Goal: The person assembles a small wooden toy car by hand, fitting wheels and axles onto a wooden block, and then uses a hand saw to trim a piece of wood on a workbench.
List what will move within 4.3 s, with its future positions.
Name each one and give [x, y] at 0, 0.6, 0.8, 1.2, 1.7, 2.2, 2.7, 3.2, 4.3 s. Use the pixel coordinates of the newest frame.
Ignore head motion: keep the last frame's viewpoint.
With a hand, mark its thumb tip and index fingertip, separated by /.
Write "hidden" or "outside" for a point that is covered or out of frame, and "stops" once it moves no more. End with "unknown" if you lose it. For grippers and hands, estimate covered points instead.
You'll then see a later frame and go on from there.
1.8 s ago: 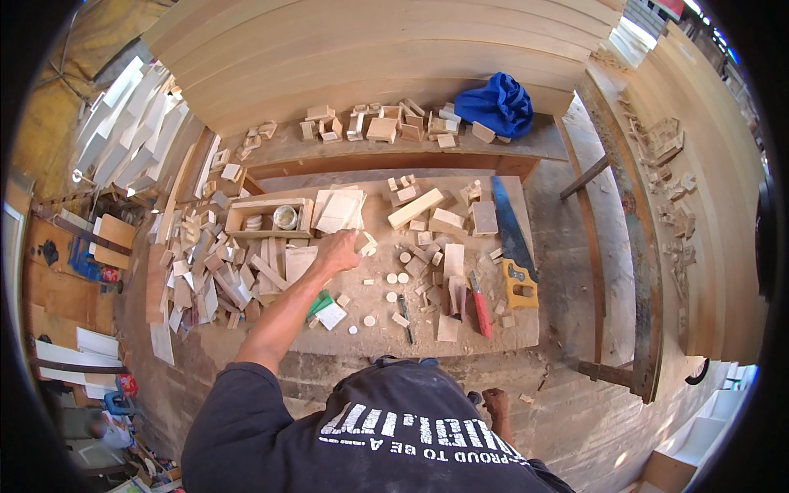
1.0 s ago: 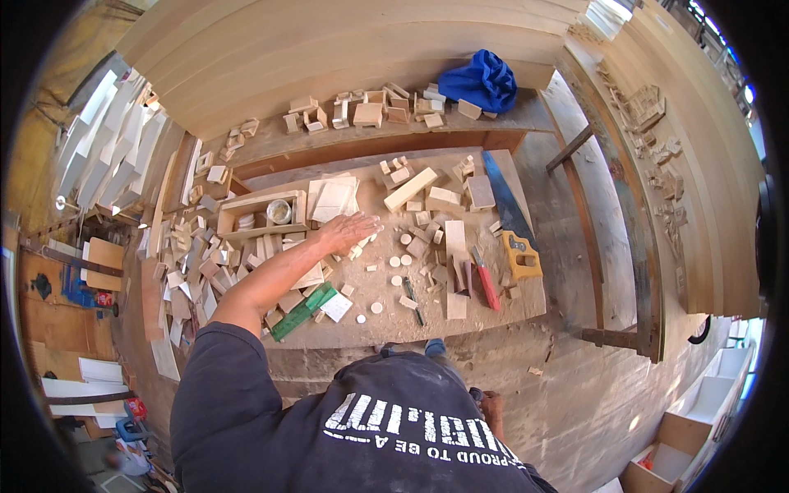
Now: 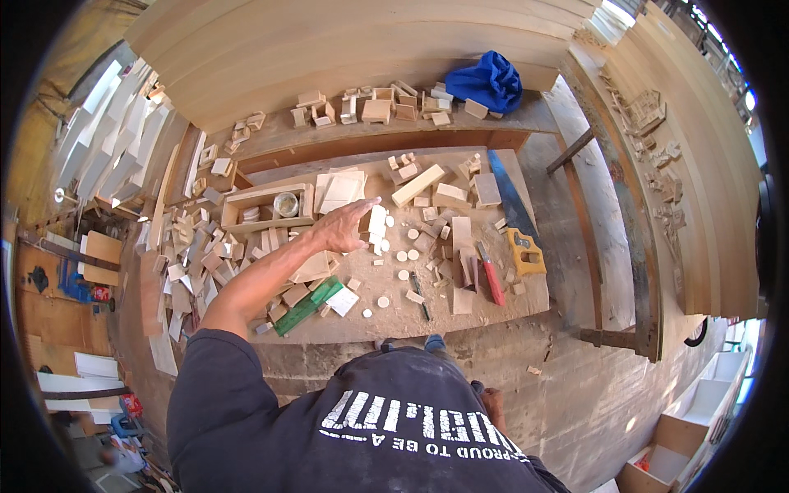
wooden toy car with wheels: [377, 229] [365, 226] [363, 225] [373, 229] [374, 227] [374, 227] [376, 227] [358, 244] [361, 245]
left hand: [364, 244]/[377, 197] [360, 249]/[353, 198] [362, 248]/[350, 198] [364, 238]/[372, 199] [356, 228]/[351, 209] [325, 322]/[328, 325] [327, 283]/[331, 280] [338, 244]/[363, 230] [334, 251]/[345, 217]
right hand: [480, 390]/[482, 390] [482, 366]/[484, 365] [481, 366]/[483, 365] [483, 375]/[486, 374] [482, 387]/[484, 390] [386, 247]/[407, 238] [373, 245]/[392, 243] [354, 272]/[376, 264] [362, 271]/[376, 249]

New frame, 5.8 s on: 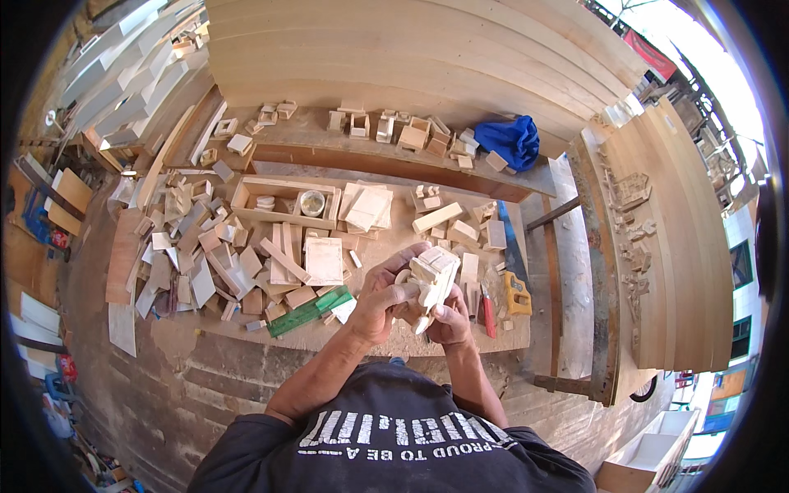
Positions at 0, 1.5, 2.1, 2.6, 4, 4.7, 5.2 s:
wooden toy car with wheels: [429, 281] [417, 264] [417, 267] [407, 271] [433, 282] [462, 281] [472, 197]
left hand: [413, 287]/[425, 246] [402, 281]/[398, 247] [405, 284]/[396, 244] [397, 276]/[386, 245] [405, 307]/[427, 265] [377, 290]/[376, 255] [325, 381]/[311, 367]
right hand: [437, 311]/[420, 272] [424, 272]/[431, 240] [423, 274]/[436, 245] [434, 267]/[444, 238] [430, 288]/[434, 270] [470, 290]/[469, 292] [481, 205]/[481, 193]

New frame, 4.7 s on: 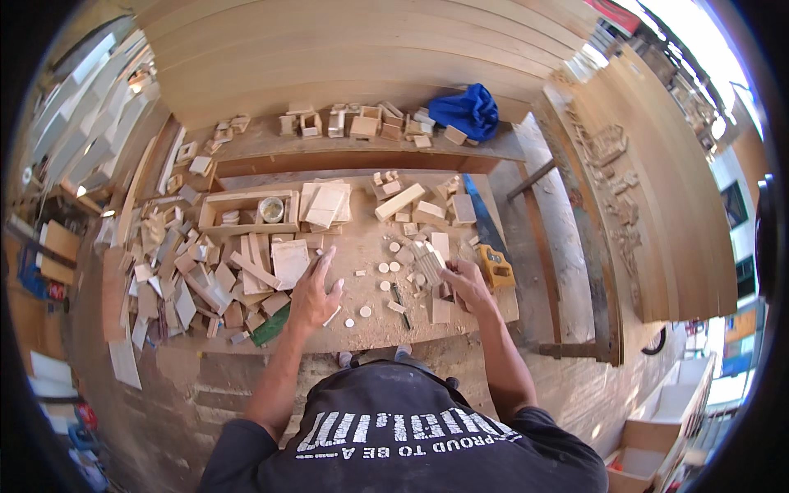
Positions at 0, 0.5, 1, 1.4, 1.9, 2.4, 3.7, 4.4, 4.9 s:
wooden toy car with wheels: [429, 263] [431, 176] [408, 160] [330, 150] [286, 133] [261, 135] stops
wooden car body block without wheels: [429, 213] [429, 213] [429, 213] [429, 213] [429, 213] [429, 213] [429, 213] [437, 216] [452, 267]
left hand: [341, 284]/[333, 250] [315, 383]/[299, 370] [334, 410]/[328, 410] [278, 246]/[273, 246] [259, 173]/[255, 164] [227, 184]/[224, 175] [374, 304]/[369, 304] [430, 223]/[431, 213] [429, 268]/[434, 255]
right hand: [440, 271]/[441, 272] [443, 182]/[442, 170] [419, 165]/[418, 152] [345, 153]/[345, 139] [294, 140]/[295, 128] [272, 138]/[274, 126] [459, 319]/[464, 327] [475, 365]/[475, 372] [465, 268]/[458, 258]

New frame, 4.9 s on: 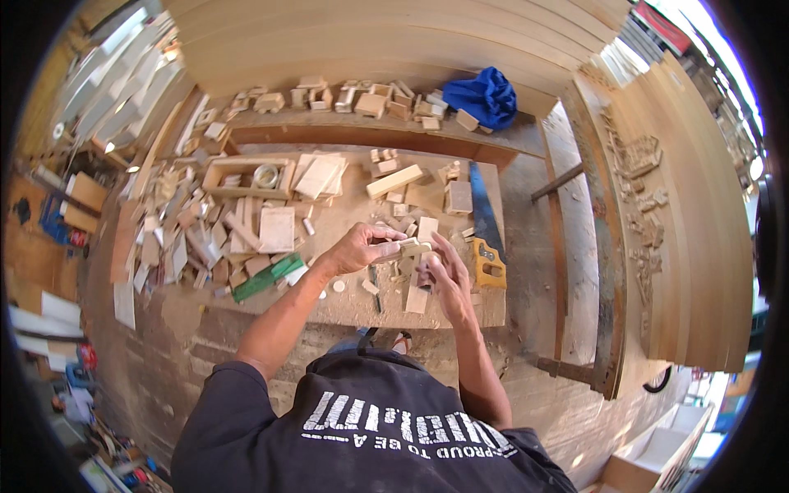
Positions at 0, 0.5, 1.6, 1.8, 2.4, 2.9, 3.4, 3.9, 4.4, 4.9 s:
wooden car body block without wheels: [414, 253] [375, 293] [311, 304] [303, 304] [327, 289] [362, 271] [362, 259] [378, 264] [366, 276] [370, 273]
left hand: [396, 252]/[407, 239] [382, 299]/[368, 266] [309, 307]/[310, 269] [303, 314]/[300, 276] [326, 304]/[320, 256] [358, 284]/[346, 242] [366, 277]/[359, 243] [374, 288]/[373, 249] [354, 298]/[359, 264] [360, 293]/[350, 261]
right hand: [434, 257]/[431, 246] [398, 300]/[401, 282] [328, 319]/[340, 290] [318, 324]/[331, 302] [343, 305]/[356, 284] [373, 293]/[385, 271] [379, 295]/[382, 270] [380, 280]/[385, 244] [379, 289]/[384, 258] [392, 282]/[395, 263]

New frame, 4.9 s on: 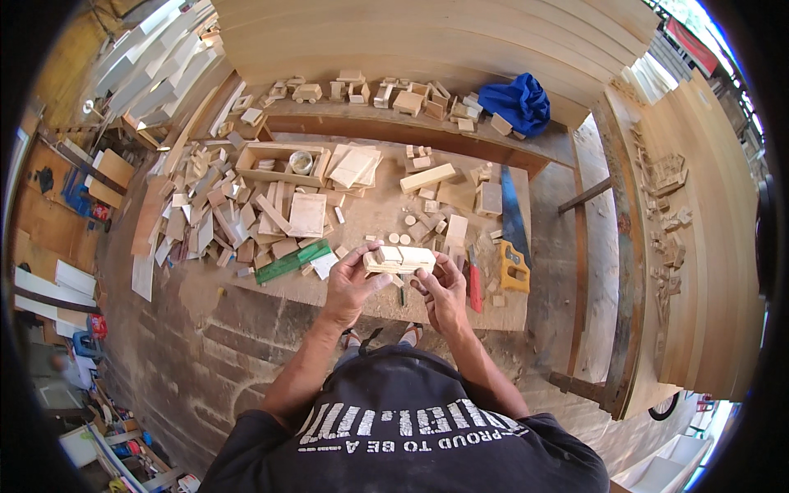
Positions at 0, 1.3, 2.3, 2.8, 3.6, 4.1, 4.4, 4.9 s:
wooden car body block without wheels: [399, 260] [389, 303] [378, 289] [373, 290] [382, 286] [386, 283] [387, 283] [378, 287]
left hand: [388, 278]/[381, 246] [362, 308]/[366, 294] [343, 289]/[345, 279] [366, 299]/[362, 279] [378, 294]/[376, 283] [383, 288]/[377, 274] [382, 285]/[376, 277] [372, 297]/[364, 286]
right hand: [420, 271]/[425, 253] [402, 310]/[410, 297] outside unknown

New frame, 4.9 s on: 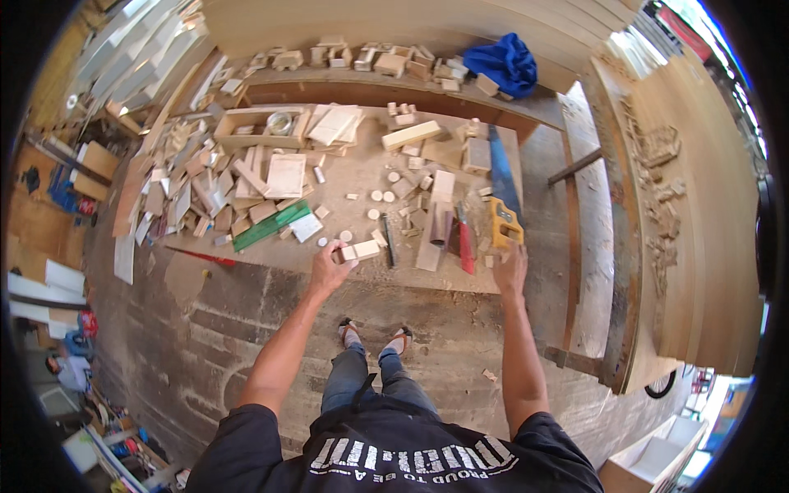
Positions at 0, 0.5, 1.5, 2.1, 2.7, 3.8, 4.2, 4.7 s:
wooden car body block without wheels: [360, 251] [362, 254] [438, 255] [509, 242] [491, 247] stops
hand saw with yellow handle: [504, 191] [511, 187] [500, 398] [565, 338] [547, 304] [533, 323] [542, 337] [531, 318]
left hand: [354, 261]/[345, 250] [368, 262]/[363, 245] [439, 269]/[444, 251] [506, 250]/[519, 238] [502, 255]/[499, 244] stops
right hand: [499, 251]/[505, 239] [510, 223]/[515, 224] [484, 436]/[493, 433] [540, 383]/[547, 373] [522, 341]/[531, 329] [513, 358]/[520, 347] [530, 368]/[532, 355] [517, 353]/[522, 342]

